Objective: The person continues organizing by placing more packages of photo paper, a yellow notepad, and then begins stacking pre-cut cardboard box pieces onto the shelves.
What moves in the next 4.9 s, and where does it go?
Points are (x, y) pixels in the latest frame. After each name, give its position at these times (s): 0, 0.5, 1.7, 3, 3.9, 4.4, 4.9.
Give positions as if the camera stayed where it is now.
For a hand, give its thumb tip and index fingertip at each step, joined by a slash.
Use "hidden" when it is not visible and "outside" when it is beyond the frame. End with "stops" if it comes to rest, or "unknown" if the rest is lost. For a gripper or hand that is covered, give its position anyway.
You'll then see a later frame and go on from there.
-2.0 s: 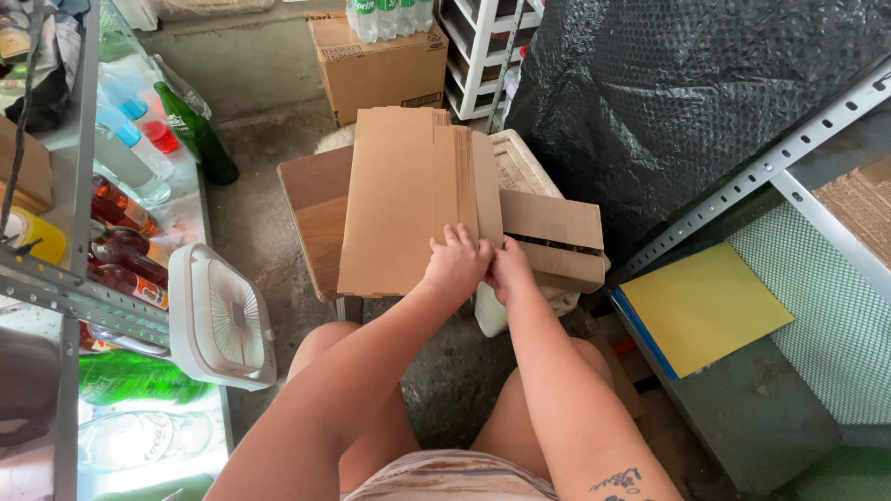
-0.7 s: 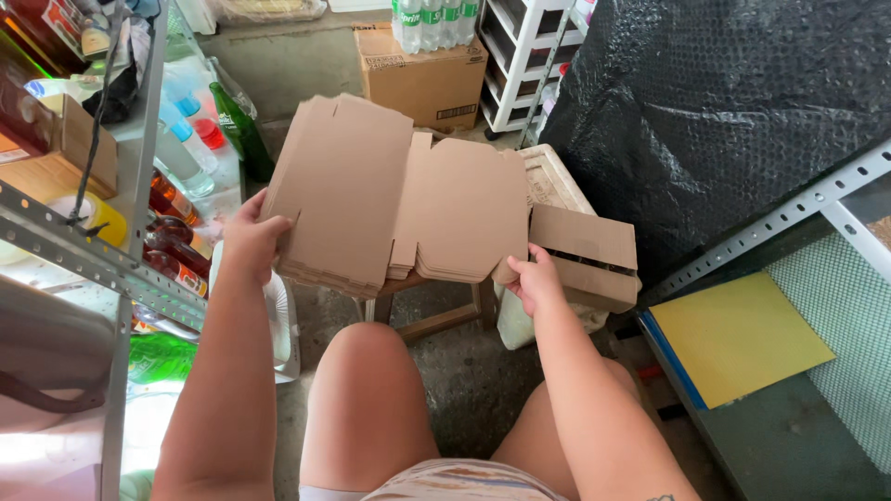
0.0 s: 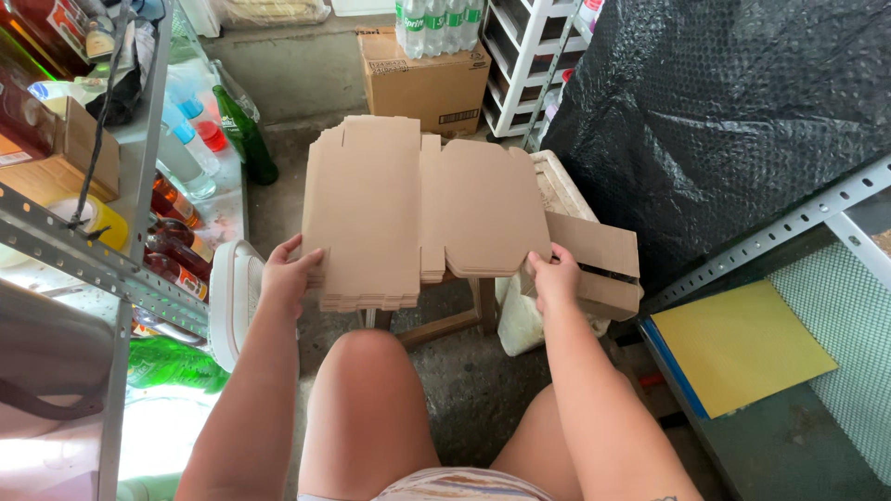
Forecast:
pre-cut brown cardboard box blank: hidden hidden (436, 198) (438, 203) (435, 198) (418, 185) (372, 201)
left hand: (321, 252)/(297, 237) (341, 248)/(314, 231) (409, 240)/(396, 215) (408, 241)/(395, 214) (408, 242)/(390, 215) (269, 208)/(321, 192) (275, 223)/(297, 202)
right hand: (531, 252)/(554, 245) (548, 242)/(570, 239) (550, 252)/(571, 248) (572, 245)/(575, 241) (610, 215)/(571, 213) (516, 175)/(457, 161) (428, 215)/(449, 208)

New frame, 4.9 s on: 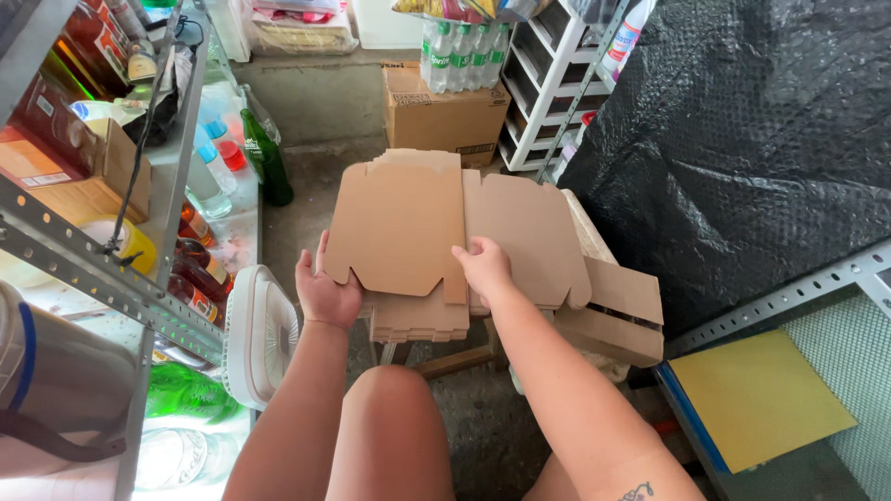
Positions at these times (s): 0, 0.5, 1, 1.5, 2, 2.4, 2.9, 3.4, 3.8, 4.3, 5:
pre-cut brown cardboard box blank: (400, 232) (400, 230) (399, 231) (446, 207) (477, 224) (464, 226) (470, 226) (614, 235) outside outside outside
left hand: (305, 252)/(327, 231) (324, 257)/(324, 233) (322, 259)/(321, 235) (348, 242)/(331, 239) (400, 264)/(364, 256) (387, 268)/(360, 258) (382, 262)/(369, 252) (487, 245)/(451, 223) (685, 269)/(656, 253) outside outside
right hand: (453, 248)/(472, 242) (463, 253)/(470, 247) (456, 247)/(465, 243) (467, 241)/(477, 233) (471, 254)/(477, 256) (550, 253)/(556, 259) (554, 264)/(582, 258) (708, 313)/(729, 294) outside outside outside

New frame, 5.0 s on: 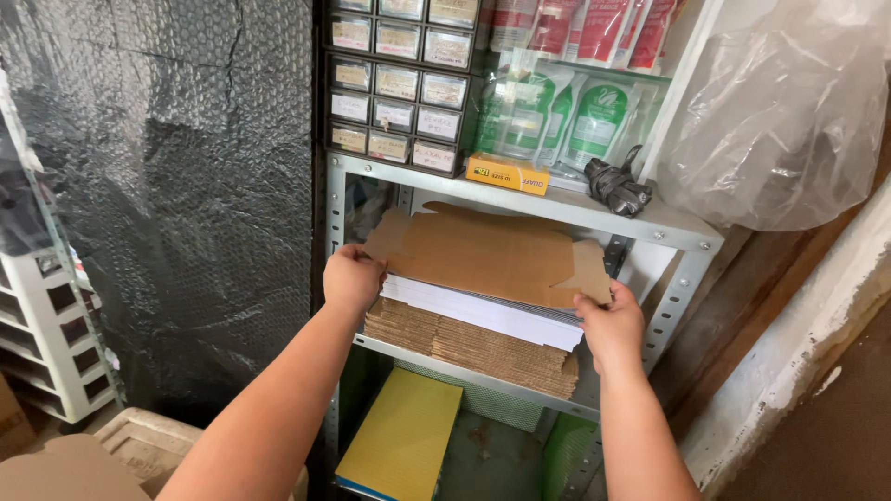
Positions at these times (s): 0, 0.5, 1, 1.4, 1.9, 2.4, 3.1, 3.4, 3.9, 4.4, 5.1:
pre-cut brown cardboard box blank: (484, 256) (496, 259) (498, 261) (498, 264) (495, 273) (495, 273) (495, 273) hidden hidden hidden hidden
pre-cut brown cardboard box blank: (63, 476) (63, 476) (63, 476) (63, 476) (63, 476) (63, 476) (63, 476) (63, 476) (63, 476) outside outside
left hand: (383, 266)/(378, 260) (404, 260)/(393, 253) (403, 262)/(385, 253) (404, 264)/(403, 260) (377, 287)/(369, 274) (191, 460)/(182, 444) outside outside outside outside outside
right hand: (577, 296)/(600, 282) (583, 295)/(606, 285) (580, 304)/(616, 293) (582, 306)/(582, 299) (561, 317)/(573, 305) (388, 380)/(386, 377) (191, 500)/(190, 491) outside/(183, 490) outside/(179, 497) outside/(175, 494) outside/(169, 494)

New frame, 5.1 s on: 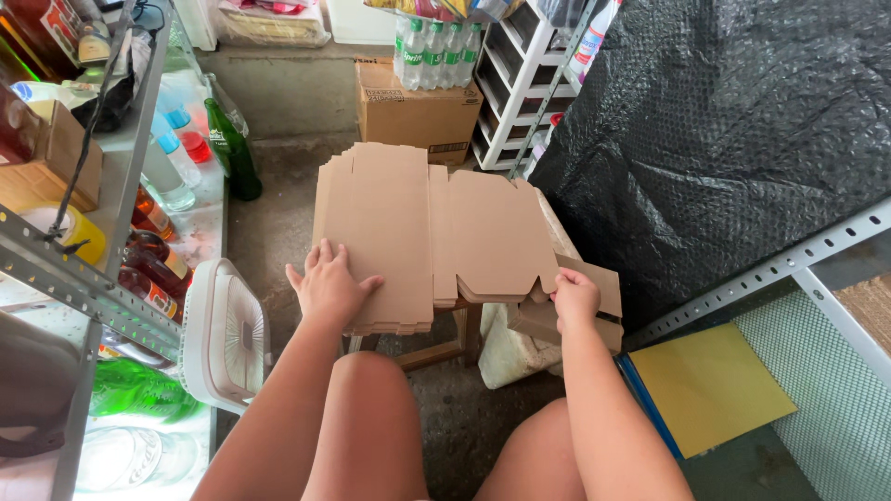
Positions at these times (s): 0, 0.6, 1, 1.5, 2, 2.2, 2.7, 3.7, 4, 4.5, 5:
pre-cut brown cardboard box blank: (433, 232) (433, 225) (385, 215) (365, 227) (370, 223) (377, 231) (389, 212) (425, 226) stops
left hand: (379, 276)/(343, 247) (375, 279)/(344, 258) (231, 220)/(297, 220) (300, 249)/(290, 226) (310, 240)/(304, 228) (317, 233)/(316, 229) (333, 220)/(324, 214) (368, 242)/(359, 239) (355, 259)/(314, 230) (361, 262)/(353, 238) (359, 262)/(350, 236)
right hand: (558, 276)/(560, 271) (569, 212)/(524, 202) (431, 257)/(443, 243) (421, 260)/(442, 252) (437, 256)/(444, 237) (451, 259)/(452, 238) (554, 237)/(490, 241) (486, 266)/(513, 244) (482, 267)/(509, 244) (483, 272)/(496, 248) (485, 270)/(495, 247)

